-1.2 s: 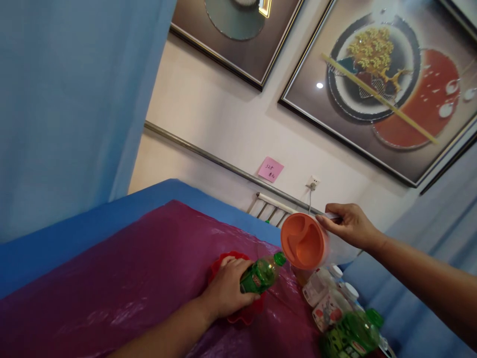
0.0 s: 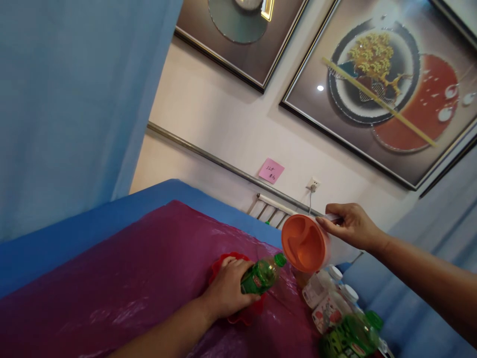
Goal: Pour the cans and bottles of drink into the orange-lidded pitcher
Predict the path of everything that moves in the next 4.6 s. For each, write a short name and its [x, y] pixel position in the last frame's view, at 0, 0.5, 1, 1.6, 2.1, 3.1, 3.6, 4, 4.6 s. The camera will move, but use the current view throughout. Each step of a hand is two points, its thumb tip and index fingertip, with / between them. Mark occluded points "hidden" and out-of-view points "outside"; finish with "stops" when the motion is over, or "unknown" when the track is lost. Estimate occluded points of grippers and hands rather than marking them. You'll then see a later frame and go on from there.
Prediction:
clear pitcher with orange lid: [311, 246] [311, 246] [310, 246] [309, 248] [309, 247] [305, 252] [297, 273] stops
green plastic tea bottle: [259, 277] [260, 277] [259, 277] [258, 277] [257, 274] [252, 266] [251, 261] [252, 258] [264, 275]
left hand: [257, 302]/[258, 271] [258, 303]/[258, 272] [257, 302]/[258, 270] [257, 300]/[258, 270] [255, 298]/[258, 264] [252, 280]/[253, 254] [257, 270]/[252, 251] [260, 268]/[251, 248] [266, 294]/[257, 261]
right hand: [317, 220]/[340, 228] [316, 221]/[339, 230] [317, 222]/[339, 230] [318, 226]/[340, 235] [318, 228]/[339, 234] [344, 233]/[346, 253] [338, 285]/[326, 294] [334, 297]/[342, 287] [270, 315]/[286, 269]

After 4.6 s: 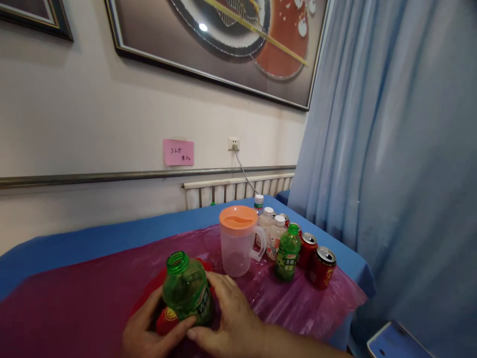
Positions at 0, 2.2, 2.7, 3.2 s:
green plastic tea bottle: [188, 292] [310, 280] stops
red scalloped plastic dish: [175, 303] [175, 303] [175, 303] [173, 317]
left hand: [190, 314]/[175, 284] [82, 294]/[85, 297] [67, 303]/[73, 306] [141, 334]/[146, 302]

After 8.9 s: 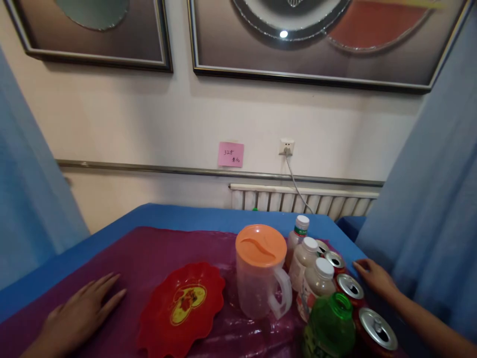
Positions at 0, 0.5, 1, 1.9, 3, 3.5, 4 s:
clear pitcher with orange lid: [259, 272] [259, 272] [259, 272] [257, 279] [243, 287] [242, 293] [242, 289]
red scalloped plastic dish: [183, 307] [183, 307] [183, 307] [148, 287] [169, 308] [157, 325] [157, 325]

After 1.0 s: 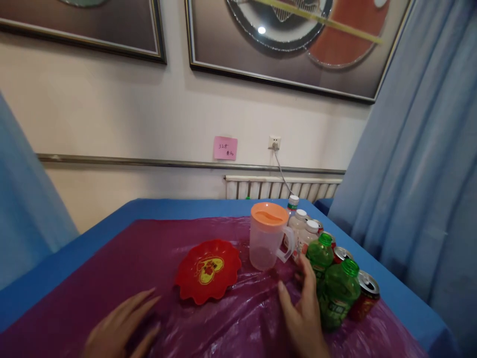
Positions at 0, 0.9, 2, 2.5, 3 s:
clear pitcher with orange lid: [267, 236] [265, 240] [256, 247] stops
red scalloped plastic dish: [209, 270] [173, 260] [196, 273] [200, 275] [200, 275]
left hand: [151, 328]/[160, 299] [145, 292]/[158, 292] [172, 305]/[187, 288] [255, 230]/[262, 222] [264, 223]/[260, 224]
right hand: [281, 285]/[298, 258] [284, 243]/[282, 248] [280, 246]/[275, 247] [281, 244]/[275, 246] [280, 241]/[276, 249]

